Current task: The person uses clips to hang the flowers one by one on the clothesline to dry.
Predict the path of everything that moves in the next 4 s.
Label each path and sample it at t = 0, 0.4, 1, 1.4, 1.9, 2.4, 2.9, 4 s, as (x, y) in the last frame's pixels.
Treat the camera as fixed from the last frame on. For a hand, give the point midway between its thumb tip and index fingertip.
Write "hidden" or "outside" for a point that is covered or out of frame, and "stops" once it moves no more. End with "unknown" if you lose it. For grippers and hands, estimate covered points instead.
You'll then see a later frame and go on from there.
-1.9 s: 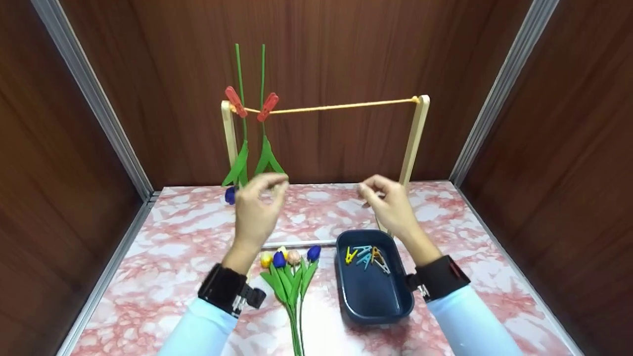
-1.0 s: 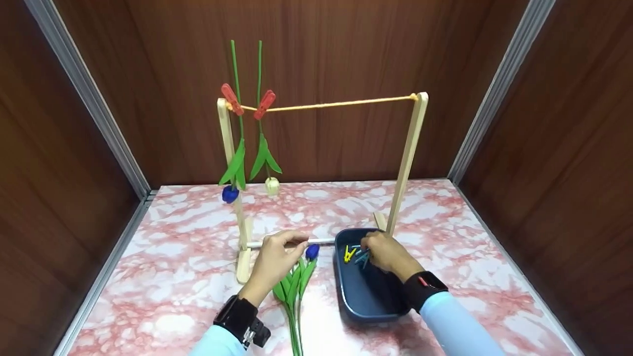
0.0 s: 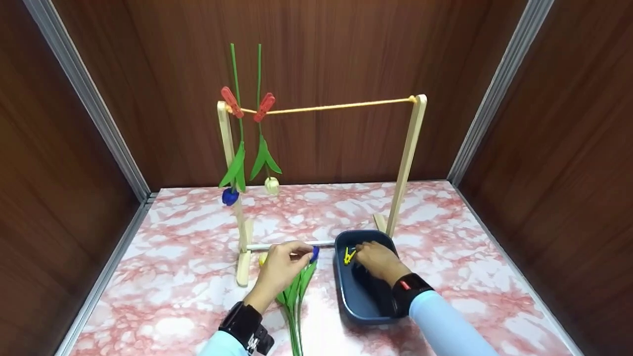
turquoise clothespin: hidden hidden (356, 227) (349, 215) (325, 225) (319, 221) (318, 220) (326, 221)
left hand: (318, 249) (318, 249) (318, 245) (320, 231) (331, 227) (328, 227) (327, 226) (313, 221)
right hand: (368, 261) (364, 263) (358, 223) (353, 210) (328, 219) (322, 210) (321, 214) (329, 206)

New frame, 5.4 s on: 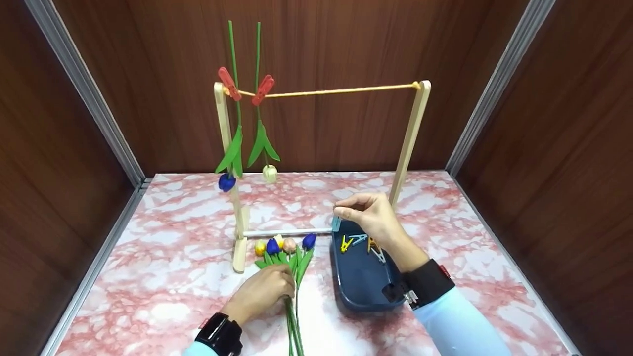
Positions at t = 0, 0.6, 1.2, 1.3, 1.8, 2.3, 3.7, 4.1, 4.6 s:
turquoise clothespin: (336, 222) (334, 216) (337, 208) (339, 206) (337, 192) (334, 143) (282, 92) stops
blue tulip: (283, 276) (282, 238) (291, 203) (292, 199) (293, 152) (287, 119) (279, 109) stops
left hand: (297, 291) (296, 235) (298, 199) (301, 195) (301, 148) (297, 116) (291, 106) (289, 106) (282, 105)
right hand: (339, 205) (341, 200) (344, 193) (346, 191) (347, 177) (343, 127) (288, 73) stops

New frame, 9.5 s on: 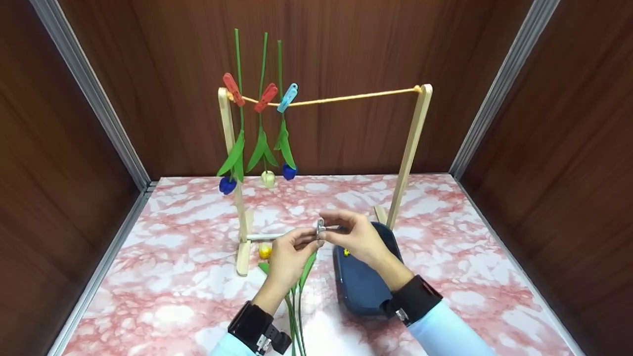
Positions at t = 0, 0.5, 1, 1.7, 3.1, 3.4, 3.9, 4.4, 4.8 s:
gray clothespin: (320, 231) (319, 224) (322, 224) (325, 221) (340, 220) stops
orange-yellow tulip: (282, 285) (282, 285) (282, 285) (282, 285) (282, 285) (282, 285) (282, 283) (281, 281) (284, 265)
left hand: (326, 232) (327, 227) (329, 228) (313, 220) (300, 291) (299, 294) (299, 288) (295, 283) (292, 262)
right hand: (325, 221) (322, 217) (322, 219) (328, 208) (344, 206) stops

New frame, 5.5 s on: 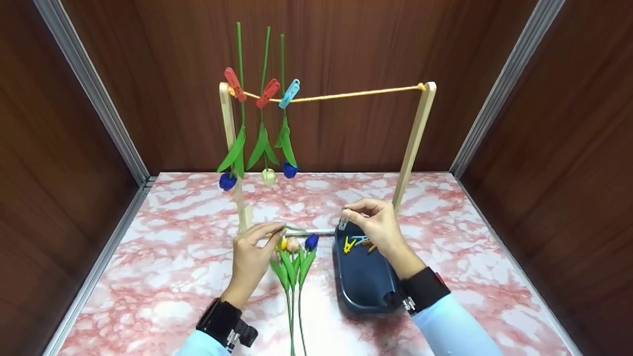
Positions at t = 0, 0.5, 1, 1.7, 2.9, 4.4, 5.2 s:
gray clothespin: (342, 222) (344, 217) (344, 208) (344, 179) (317, 94) stops
orange-yellow tulip: (284, 232) (296, 202) (307, 149) (305, 123) (309, 116) stops
left hand: (289, 225) (302, 202) (315, 149) (314, 124) (318, 116) (300, 143) (290, 189)
right hand: (348, 207) (352, 203) (352, 196) (353, 165) (327, 76) (328, 79) (370, 174)

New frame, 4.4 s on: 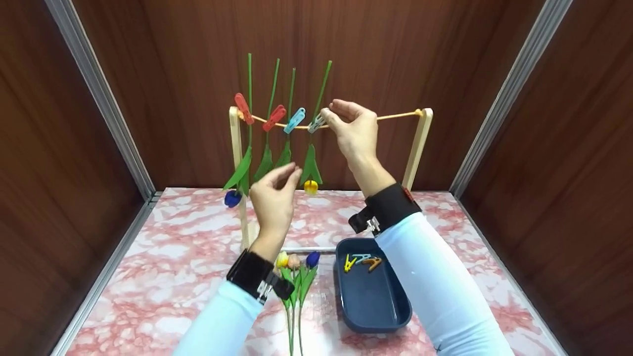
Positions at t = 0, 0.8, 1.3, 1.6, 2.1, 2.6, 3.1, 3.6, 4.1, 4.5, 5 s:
orange clothespin: (373, 263) (373, 263) (373, 263) (373, 263) (373, 263) hidden hidden hidden hidden hidden (347, 253)
left hand: (303, 164) (293, 208) (288, 233) (290, 251) (293, 270) (293, 281) (294, 282) (295, 284) stops
right hand: (331, 105) (370, 194) (379, 243) (372, 254) (372, 257) (375, 262) (375, 261) (376, 270) (375, 266) (369, 267) (349, 246)

